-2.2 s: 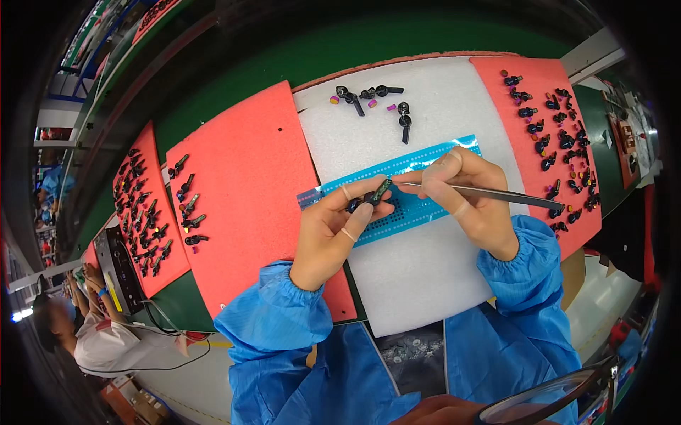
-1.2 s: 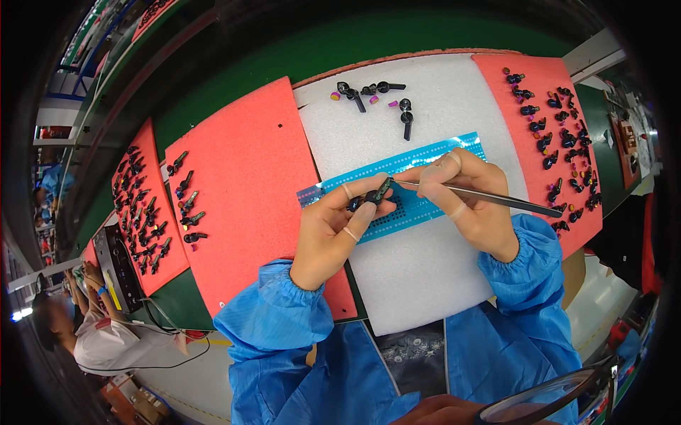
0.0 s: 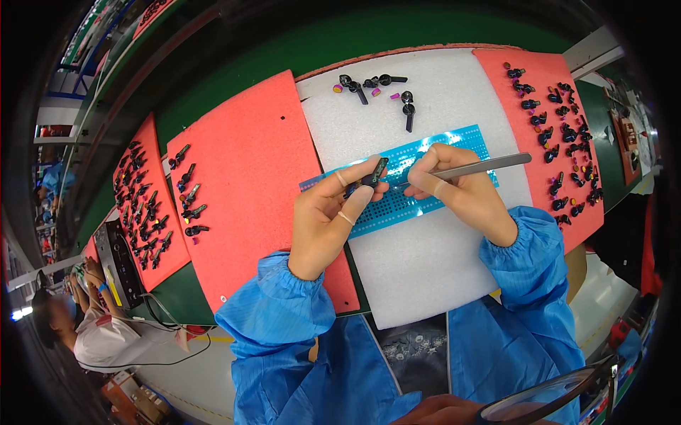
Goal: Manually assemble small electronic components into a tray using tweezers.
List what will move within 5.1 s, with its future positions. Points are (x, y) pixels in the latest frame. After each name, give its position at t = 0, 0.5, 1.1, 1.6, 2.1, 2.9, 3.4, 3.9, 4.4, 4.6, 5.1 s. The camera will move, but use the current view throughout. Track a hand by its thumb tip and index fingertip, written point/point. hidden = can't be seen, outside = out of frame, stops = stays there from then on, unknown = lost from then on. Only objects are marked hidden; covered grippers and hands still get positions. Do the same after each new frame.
metal tweezers: (463, 171) (462, 163) (469, 192) (467, 198) (467, 198) (467, 199) (462, 209) (458, 217) (460, 212) (461, 210) (459, 173)
black earbud with exposed circuit: (375, 175) (369, 176) (376, 180) (376, 180) hidden hidden (373, 181) (371, 186) (375, 183) (375, 182) (360, 171)
right hand: (415, 178)/(420, 182) (421, 165)/(424, 174) (424, 187)/(429, 190) (419, 195)/(423, 192) (418, 195)/(420, 191) (418, 194)/(420, 191) (413, 203)/(417, 198) (408, 209)/(414, 207) (414, 205)/(420, 202) (413, 203)/(419, 198) (421, 175)/(425, 178)

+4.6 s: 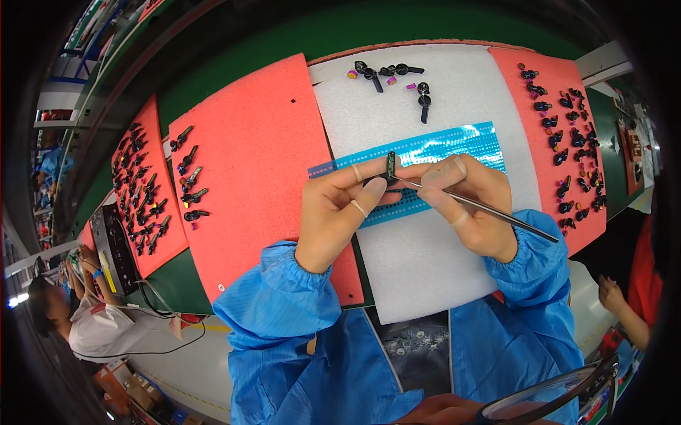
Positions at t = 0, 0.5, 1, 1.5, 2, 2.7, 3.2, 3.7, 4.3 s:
metal tweezers: (476, 205) (473, 168) (471, 160) (469, 153) (473, 155) (467, 153) (467, 146) (478, 146) (492, 145)
black earbud with exposed circuit: (389, 171) (375, 158) (329, 137) (315, 137) (201, 235) stops
black earbud with exposed circuit: (370, 74) (370, 74) (370, 74) (370, 74) (370, 74) (370, 74) (366, 75) (374, 125) (369, 163)
left hand: (383, 182)/(392, 158) (378, 172)/(379, 147) (338, 151)/(333, 126) (320, 153)/(312, 126) (203, 239)/(198, 229) (225, 240)/(213, 215) (355, 78)/(368, 64) (363, 131)/(374, 112) (356, 165)/(368, 150)
right hand: (428, 195)/(434, 190) (435, 167)/(438, 171) unknown

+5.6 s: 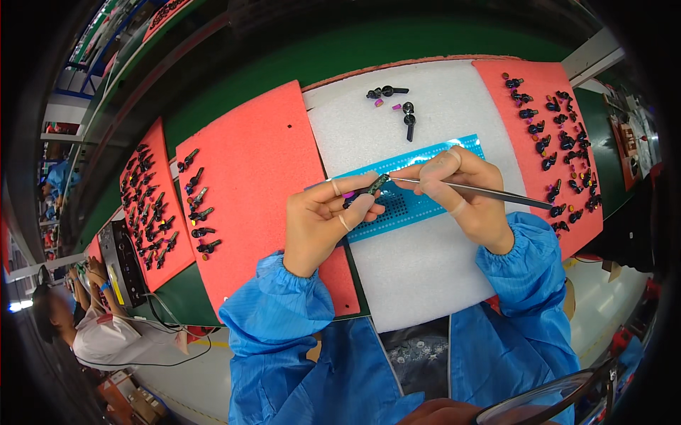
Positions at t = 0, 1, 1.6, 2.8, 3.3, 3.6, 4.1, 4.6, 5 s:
metal tweezers: (471, 191) (470, 193) (468, 200) (462, 212) (465, 206) (462, 177) (454, 180) (453, 179) (457, 174)
right hand: (427, 184)/(430, 186) (425, 187)/(428, 187) (420, 194)/(428, 193) (415, 207)/(420, 205) (418, 198)/(423, 198) (423, 178)/(426, 183) (413, 186)/(415, 191) (412, 186)/(415, 191) (417, 180)/(419, 186)

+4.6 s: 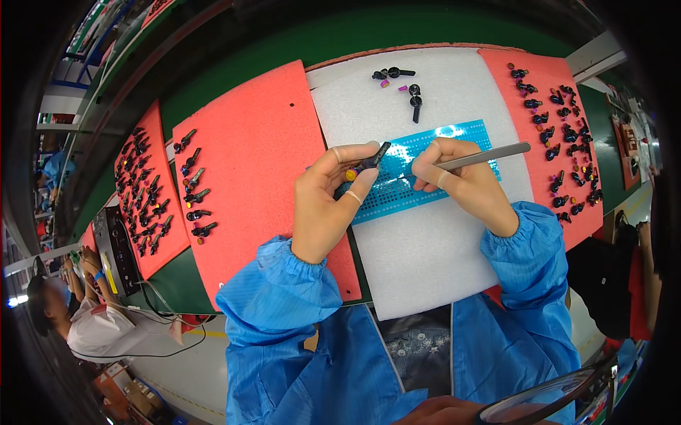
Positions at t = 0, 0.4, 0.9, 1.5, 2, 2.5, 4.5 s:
metal tweezers: (460, 163) (464, 157) (473, 172) (471, 177) (472, 176) (472, 177) (467, 182)
left hand: (374, 175)/(372, 148) (372, 175)/(369, 147) (382, 181)/(379, 154) (386, 185)/(382, 161) (386, 185)/(382, 161) (385, 186)/(381, 162) (372, 173)/(369, 149)
right hand: (418, 168)/(420, 174) (423, 161)/(424, 168) (436, 167)/(439, 175) (429, 170)/(435, 179) (428, 169)/(434, 178) (428, 170)/(433, 179) (426, 189)/(429, 183)

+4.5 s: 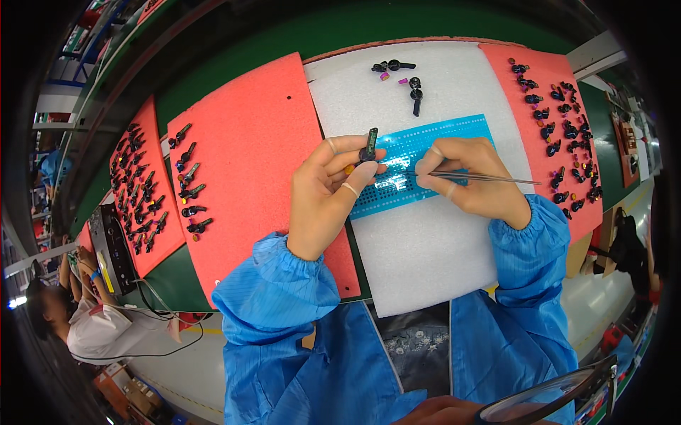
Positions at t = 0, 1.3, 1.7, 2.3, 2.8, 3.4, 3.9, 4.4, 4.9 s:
metal tweezers: (468, 176) (464, 135) (466, 135) (473, 136) (471, 135) (470, 136) stops
black earbud with exposed circuit: (368, 150) (368, 147) (359, 144) (329, 133) (344, 137) (358, 156) (345, 155) (338, 135) (332, 135)
blue film sheet with black adhesive dots: (402, 169) (402, 169) (402, 169) (402, 169) (403, 170) (410, 182) (408, 182) (401, 170) (400, 170)
left hand: (371, 167)/(368, 142) (370, 162)/(365, 139) (362, 158)/(359, 136) (330, 147)/(326, 128) (338, 149)/(341, 130) (349, 167)/(361, 147) (341, 172)/(346, 149) (338, 150)/(337, 127) (333, 149)/(332, 127)
right hand: (426, 183)/(430, 177) (421, 126)/(425, 125) (422, 126)/(426, 124) (428, 129)/(433, 126) (423, 129)/(428, 126) stops

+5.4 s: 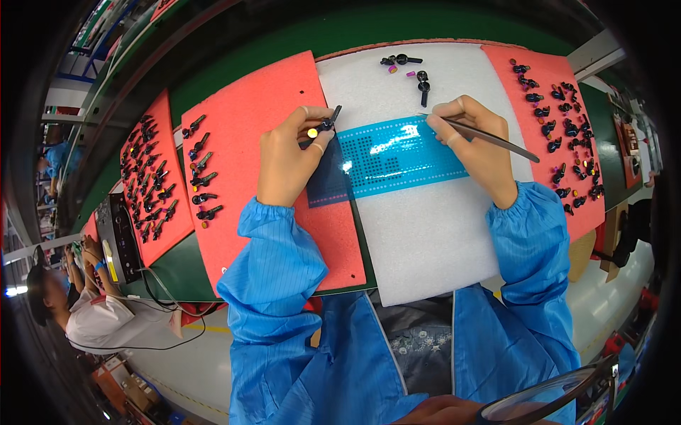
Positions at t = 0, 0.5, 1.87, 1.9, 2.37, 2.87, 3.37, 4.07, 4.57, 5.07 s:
metal tweezers: (479, 134) (469, 134) (460, 136) (456, 137) (434, 163) (436, 163) (440, 168) (443, 189) (448, 191) (444, 181)
black earbud with exposed circuit: (328, 123) (325, 124) (318, 111) (320, 112) (325, 114) (326, 115) (327, 116) (364, 125) (368, 125) (342, 117)
left hand: (329, 134)/(327, 114) (323, 135)/(322, 116) (324, 122)/(317, 102) (326, 123)/(318, 102) (330, 124)/(323, 105) unknown
right hand: (434, 121)/(439, 118) (426, 139)/(429, 141) (414, 126)/(421, 122) (413, 126)/(420, 122) (407, 138)/(423, 139) (410, 141)/(425, 141) (413, 144)/(425, 141) (415, 177)/(417, 166) (413, 179)/(414, 169) (415, 168)/(419, 159)

